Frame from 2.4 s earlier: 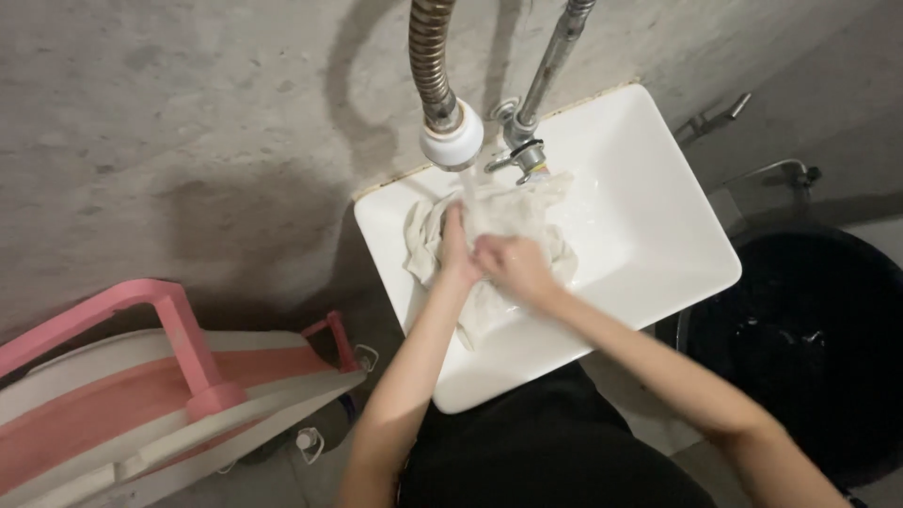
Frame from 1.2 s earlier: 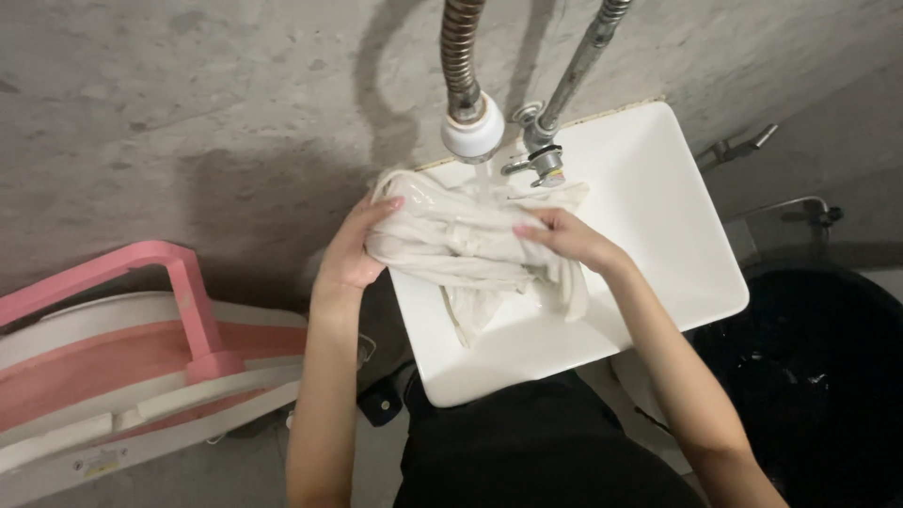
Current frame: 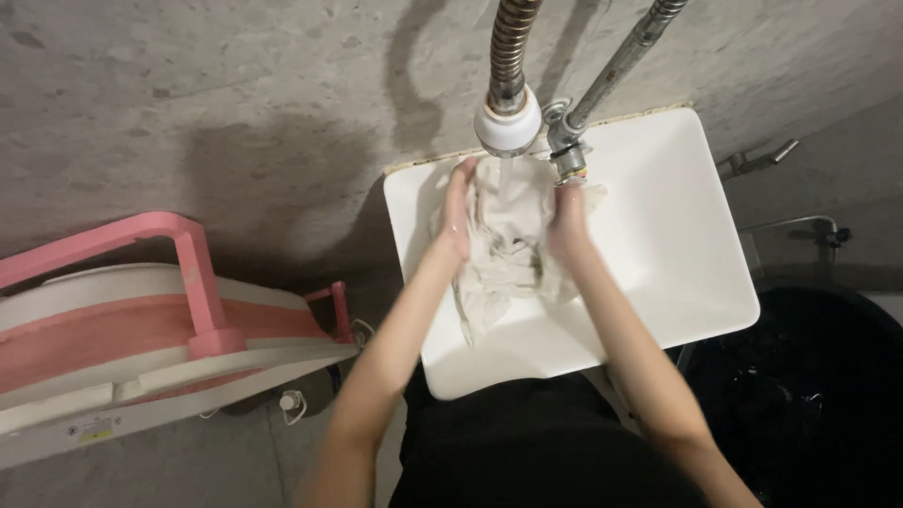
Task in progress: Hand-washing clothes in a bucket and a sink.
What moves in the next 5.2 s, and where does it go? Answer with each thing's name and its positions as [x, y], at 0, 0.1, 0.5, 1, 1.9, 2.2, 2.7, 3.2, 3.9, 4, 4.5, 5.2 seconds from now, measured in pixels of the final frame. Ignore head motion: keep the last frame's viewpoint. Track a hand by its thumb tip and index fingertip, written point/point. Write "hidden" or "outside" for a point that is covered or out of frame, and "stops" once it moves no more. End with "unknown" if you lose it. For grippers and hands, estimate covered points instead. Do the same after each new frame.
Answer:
white garment: [508, 243] [506, 248] [501, 252] [485, 236] [497, 236] [488, 242] [489, 243] [498, 249] [502, 241] [503, 249] [496, 244] [495, 244]
left hand: [481, 161]/[511, 172] [480, 171]/[492, 175] [483, 197]/[491, 196] [412, 149]/[411, 156] [460, 175]/[479, 170] [462, 181]/[463, 178] [456, 231]/[444, 235] [518, 214]/[501, 161] [501, 176]/[508, 163] [521, 179]/[529, 177] [471, 182]/[492, 177] [474, 183]/[483, 188]
right hand: [555, 180]/[539, 166] [532, 185]/[521, 188] [491, 190]/[491, 197] [539, 240]/[555, 228] [555, 183]/[552, 181] [482, 190]/[484, 192] [507, 194]/[502, 193] [534, 196]/[521, 197] [555, 192]/[541, 202] [543, 186]/[534, 185] [475, 185]/[482, 196] [479, 211]/[486, 205]

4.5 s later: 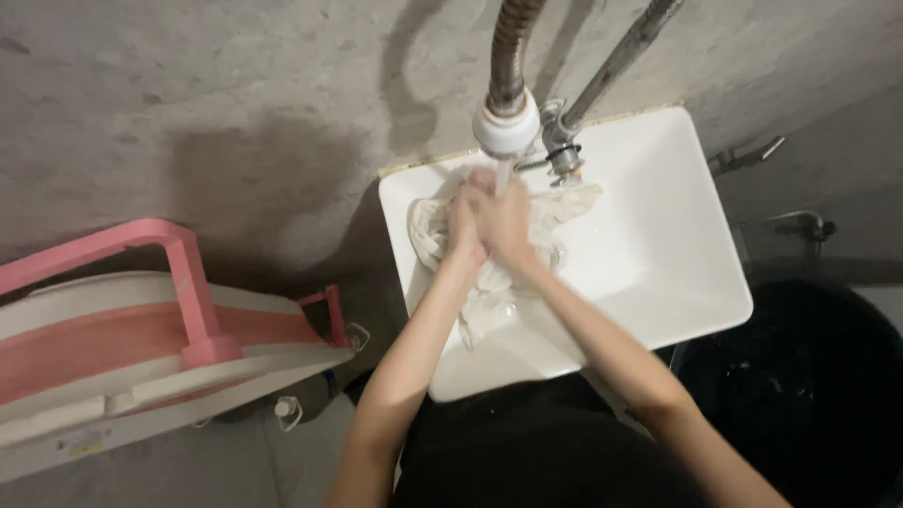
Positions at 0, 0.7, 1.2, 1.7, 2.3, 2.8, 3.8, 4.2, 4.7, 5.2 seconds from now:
white garment: [491, 247] [490, 247] [496, 249] [482, 243] [485, 244] [497, 255] [489, 262] [487, 266] [486, 263] [492, 253]
left hand: [465, 185]/[486, 180] [468, 186]/[477, 191] [488, 222]/[454, 170] [425, 174]/[435, 165] [480, 187]/[497, 186] [493, 220]/[499, 219] [481, 226]/[466, 197] [471, 192]/[468, 179] [483, 214]/[485, 203] [506, 214]/[487, 180]
right hand: [470, 188]/[476, 199] [474, 214]/[481, 208] [548, 206]/[530, 205] [525, 218]/[530, 232] [486, 206]/[489, 210] [548, 209]/[538, 232] [523, 186]/[507, 186] [498, 231]/[487, 205] [493, 222]/[511, 206] [538, 199]/[516, 193]

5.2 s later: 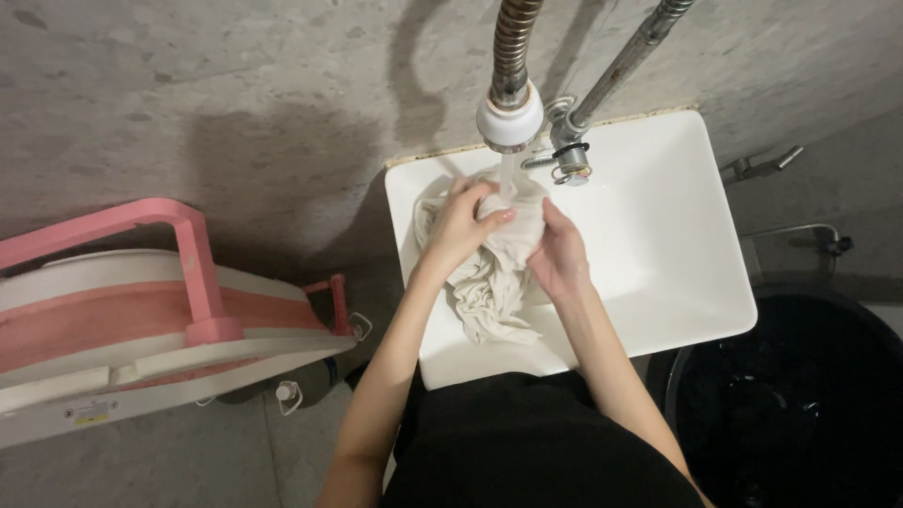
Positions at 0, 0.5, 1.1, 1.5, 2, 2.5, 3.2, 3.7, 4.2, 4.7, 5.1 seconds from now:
white garment: [497, 254] [496, 261] [499, 259] [495, 256] [493, 255] [500, 250] [505, 264] [499, 249] [502, 240] [547, 251] [473, 230]
left hand: [513, 216]/[496, 180] [480, 193]/[487, 188] [500, 171]/[512, 179] [486, 183]/[504, 185] [487, 191]/[503, 196] [492, 195]/[483, 170] [483, 186]/[500, 187] [447, 177]/[447, 169] [459, 186]/[445, 150] [548, 272]/[507, 197] [465, 207]/[436, 162]
right hand: [547, 202]/[524, 195] [526, 214]/[546, 192] [538, 183]/[525, 175] [498, 193]/[498, 184] [490, 192]/[497, 186] [531, 222]/[531, 202] [524, 184]/[519, 175] [527, 178]/[521, 172] [555, 220]/[548, 222] [532, 231]/[526, 241] [478, 314]/[503, 234]

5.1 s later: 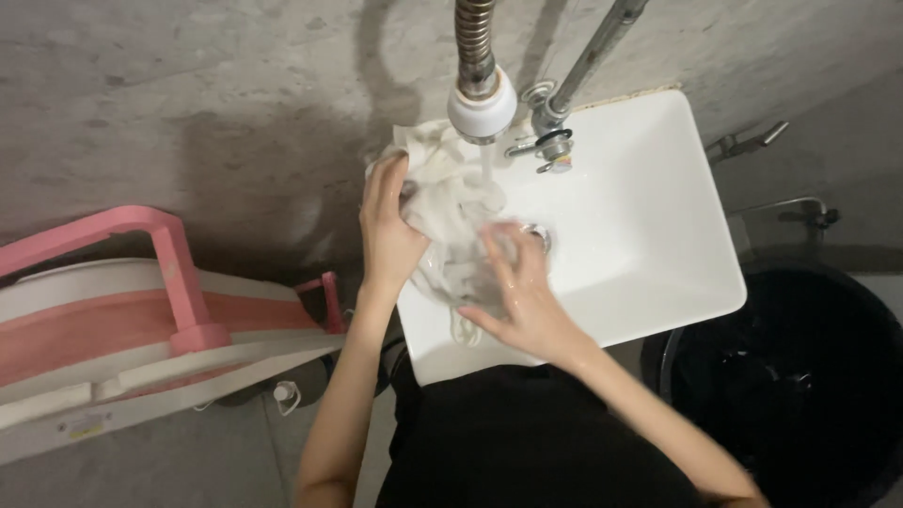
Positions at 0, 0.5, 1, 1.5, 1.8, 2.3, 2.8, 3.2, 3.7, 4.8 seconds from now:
white garment: [451, 226] [460, 220] [465, 221] [453, 213] [449, 213] [459, 209] stops
left hand: [443, 202]/[409, 157] [511, 226]/[504, 179] [507, 214]/[501, 169] [507, 238]/[499, 203] [508, 217]/[505, 189] [509, 215]/[504, 186] [512, 216]/[505, 186] [510, 217]/[505, 179] [517, 218]/[509, 188] [518, 218]/[509, 189]
right hand: [460, 312]/[482, 229] [445, 239]/[455, 218] [469, 262]/[466, 222] [457, 276]/[446, 232] [446, 250]/[446, 209] [518, 262]/[506, 230] [576, 193]/[574, 173] [583, 147]/[571, 163] [563, 214]/[552, 209] [547, 245]/[543, 198]

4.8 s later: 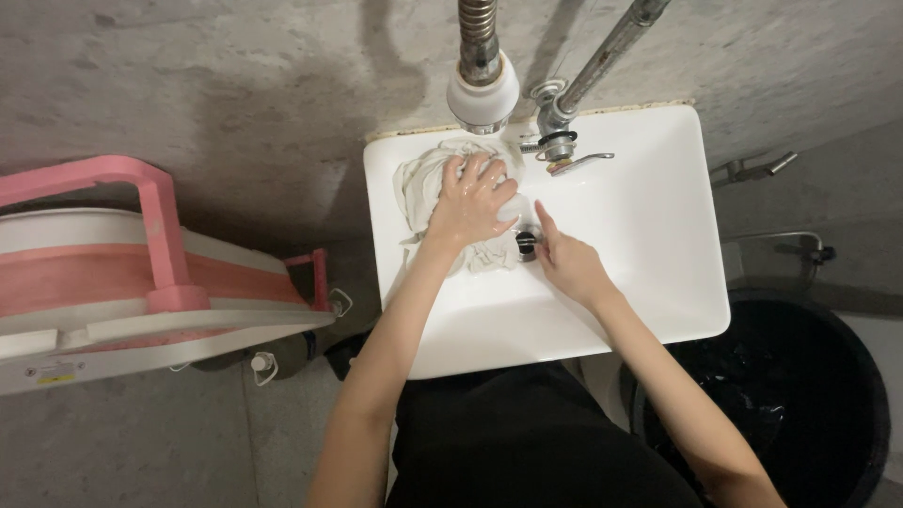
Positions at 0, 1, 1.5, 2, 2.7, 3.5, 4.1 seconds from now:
white garment: [456, 202] [450, 211] [487, 233] [510, 253] [506, 225] [520, 251] [565, 322]
left hand: [514, 219]/[508, 188] [515, 226]/[509, 194] [544, 280]/[553, 232] [456, 208]/[449, 189] [458, 255]/[478, 218] [500, 317]/[519, 245] [690, 465]/[748, 446]
right hand: [539, 250]/[541, 202] [585, 202]/[598, 162] [599, 199]/[606, 169] [627, 226]/[625, 220] [569, 261]/[557, 227] [501, 261]/[548, 225] [692, 475]/[747, 485]

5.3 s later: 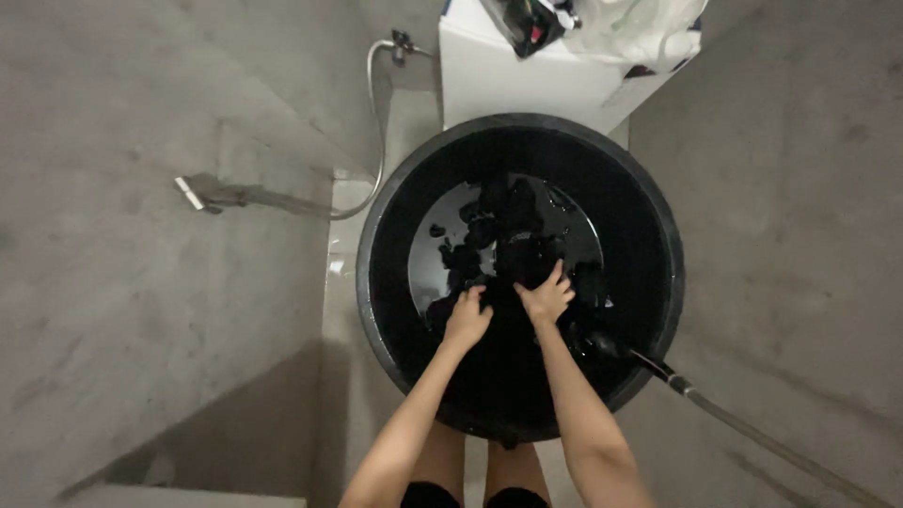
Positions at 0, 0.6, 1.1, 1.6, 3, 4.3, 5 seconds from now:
bunch of dark clothes: [505, 261] [494, 240] [489, 226] [491, 226] [515, 246] [494, 223] [484, 223]
left hand: [492, 306]/[484, 286] [449, 256]/[435, 233] [482, 242]/[457, 207] [468, 239]/[460, 211] [463, 260]/[446, 246] [488, 234]/[483, 214] [476, 252]/[449, 233]
right hand: [516, 283]/[563, 256] [475, 268]/[478, 259] [480, 213]/[493, 198] [512, 204]/[517, 200] [596, 218]/[592, 197] [502, 224]/[507, 214] [504, 227]/[518, 206]

